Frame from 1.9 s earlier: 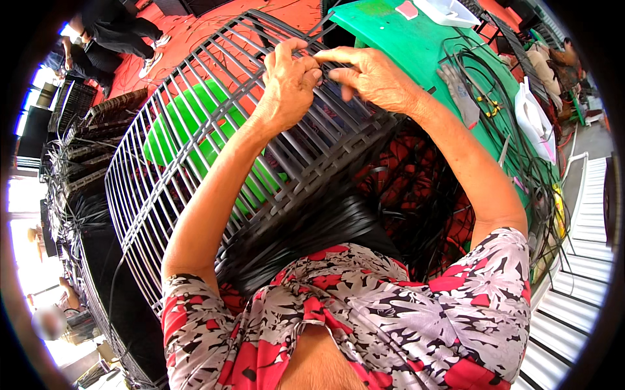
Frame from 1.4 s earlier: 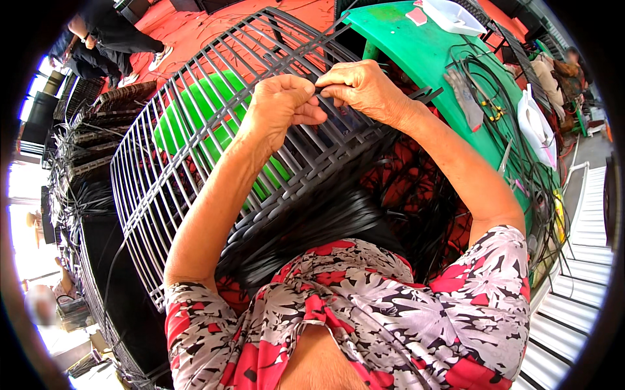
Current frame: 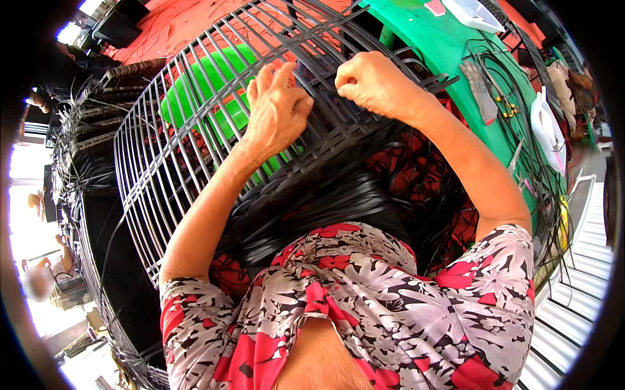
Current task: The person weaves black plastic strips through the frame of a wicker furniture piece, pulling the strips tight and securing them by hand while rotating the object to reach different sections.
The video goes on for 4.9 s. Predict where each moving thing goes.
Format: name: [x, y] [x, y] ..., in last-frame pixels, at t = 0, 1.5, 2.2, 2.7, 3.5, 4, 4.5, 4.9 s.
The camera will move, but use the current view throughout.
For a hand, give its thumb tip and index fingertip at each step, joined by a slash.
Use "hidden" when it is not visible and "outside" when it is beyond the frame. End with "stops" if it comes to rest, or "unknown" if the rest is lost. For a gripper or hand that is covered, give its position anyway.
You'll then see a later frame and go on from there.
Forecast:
black plastic weaving strip: [328, 94] [291, 102] [272, 113] [284, 127] [279, 117] [274, 119] [277, 118] [279, 117]
black wicker furniture frame: [262, 112] [260, 114] [225, 111] stops
left hand: [308, 101]/[308, 95] [285, 111]/[285, 111] [282, 142]/[275, 126] [282, 137]/[280, 135] [279, 130]/[275, 127] [273, 135]/[269, 130] [277, 133]/[272, 130] [279, 132]/[275, 129]
right hand: [341, 88]/[342, 86] [301, 103]/[296, 97] [289, 116]/[296, 118] [289, 131]/[288, 127] [290, 117]/[287, 113] stops

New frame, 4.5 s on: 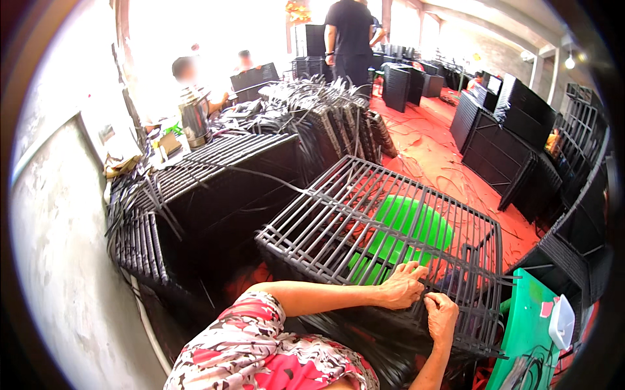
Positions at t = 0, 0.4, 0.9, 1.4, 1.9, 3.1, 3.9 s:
black plastic weaving strip: [425, 293] [425, 293] [425, 294] [422, 294] [427, 282] [433, 274] [420, 278]
left hand: [415, 298]/[414, 294] [415, 299]/[415, 296] [414, 298]/[415, 294] [412, 298]/[412, 293] [408, 284]/[410, 283] [388, 283]/[404, 273] [366, 287]/[376, 279]

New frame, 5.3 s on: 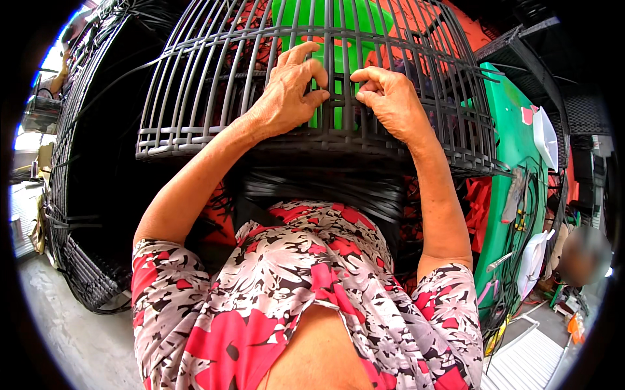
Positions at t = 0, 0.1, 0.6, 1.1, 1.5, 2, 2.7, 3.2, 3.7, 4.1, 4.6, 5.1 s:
black plastic weaving strip: [342, 88] [343, 90] [344, 91] [318, 78] [327, 75] [312, 79] [283, 86] [251, 73] [242, 87] [217, 78] [220, 93] [217, 91]
left hand: [324, 95]/[322, 86] [329, 100]/[328, 87] [322, 83]/[319, 79] [305, 75]/[306, 60] [295, 94]/[300, 74] [296, 68]/[291, 65] [271, 94]/[273, 85] [240, 78]/[243, 67] [233, 92]/[232, 89] [204, 81]/[207, 74] [211, 91]/[211, 90] [203, 90]/[204, 90]
right hand: [359, 94]/[356, 81] [360, 94]/[356, 80] [365, 83]/[362, 71] [322, 89]/[320, 68] [338, 79]/[340, 76] [322, 78]/[322, 71] [292, 89]/[293, 85] [261, 75]/[260, 74] [248, 83]/[250, 78] [223, 81]/[225, 79] [222, 93]/[224, 88] [223, 89]/[226, 84]

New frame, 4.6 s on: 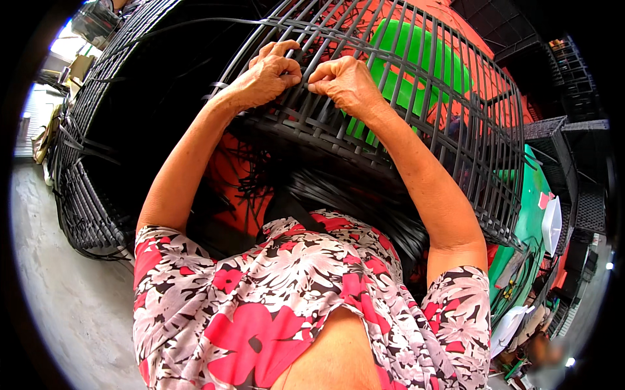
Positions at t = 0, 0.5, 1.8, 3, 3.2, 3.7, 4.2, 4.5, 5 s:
black plastic weaving strip: [305, 84] [303, 81] [307, 83] [284, 69] [270, 63] [275, 60] [287, 44] [311, 45] [316, 53]
left hand: [295, 78]/[295, 77] [289, 74]/[289, 73] [287, 72]/[289, 68] [263, 70]/[263, 69] [255, 69]/[253, 72] [261, 65]/[257, 69] [265, 52]/[268, 47] [287, 66]/[295, 51] [291, 58]/[298, 40]
right hand: [310, 85]/[312, 82] [311, 82]/[315, 78] [327, 82]/[326, 78] [302, 53]/[299, 45] [274, 59]/[271, 50] [275, 65]/[275, 56] [295, 53]/[296, 55] [314, 47]/[316, 52] [317, 46]/[318, 54]

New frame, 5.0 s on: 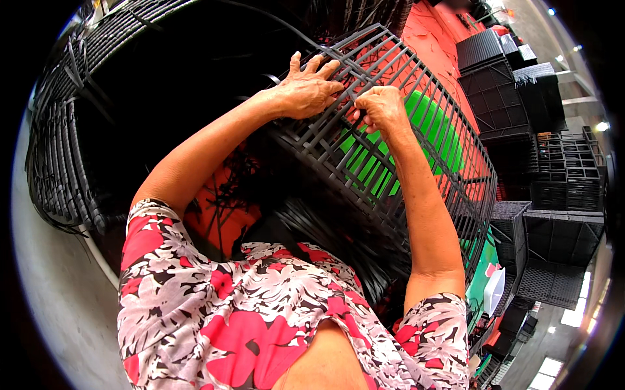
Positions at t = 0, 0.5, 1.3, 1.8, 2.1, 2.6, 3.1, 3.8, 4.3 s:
black plastic weaving strip: [352, 104] [339, 99] [332, 103] [338, 84] [324, 78] [313, 89] [309, 89] [282, 68] [291, 69]
left hand: [329, 99]/[340, 84] [324, 103]/[335, 87] [325, 105]/[326, 100] [316, 85]/[317, 85] [315, 77]/[319, 75] [291, 87]/[306, 78] [301, 93]/[303, 90] [279, 58]/[281, 59] [288, 79]/[281, 85]
right hand: [357, 100]/[355, 107] [344, 101]/[343, 105] [334, 101]/[336, 105] [355, 85]/[356, 81] [326, 84]/[321, 82] [324, 89]/[324, 91] [311, 93]/[313, 90] [288, 70]/[285, 68] [300, 67]/[301, 70]

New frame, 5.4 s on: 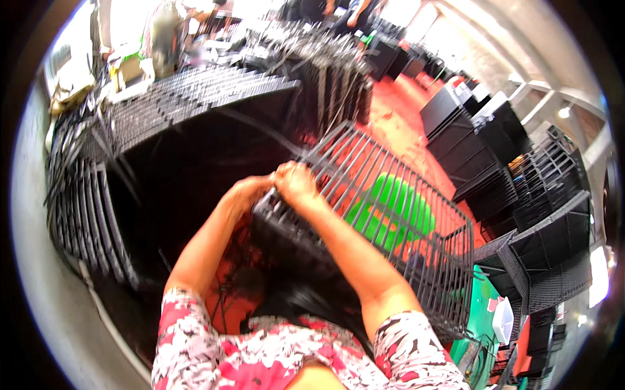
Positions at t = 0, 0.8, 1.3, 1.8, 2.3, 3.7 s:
black plastic weaving strip: [272, 181] [273, 191] [279, 190] [285, 192] [280, 190] [274, 172]
left hand: [275, 174]/[282, 188] [263, 170]/[271, 181] [255, 177]/[260, 177] [260, 174]/[260, 176] [261, 176]/[264, 179] [260, 155]/[257, 156]
right hand: [272, 175]/[281, 176] [342, 203]/[337, 198] [402, 232]/[398, 229] [348, 235]/[347, 225] [339, 220]/[341, 216] [367, 285]/[393, 257]

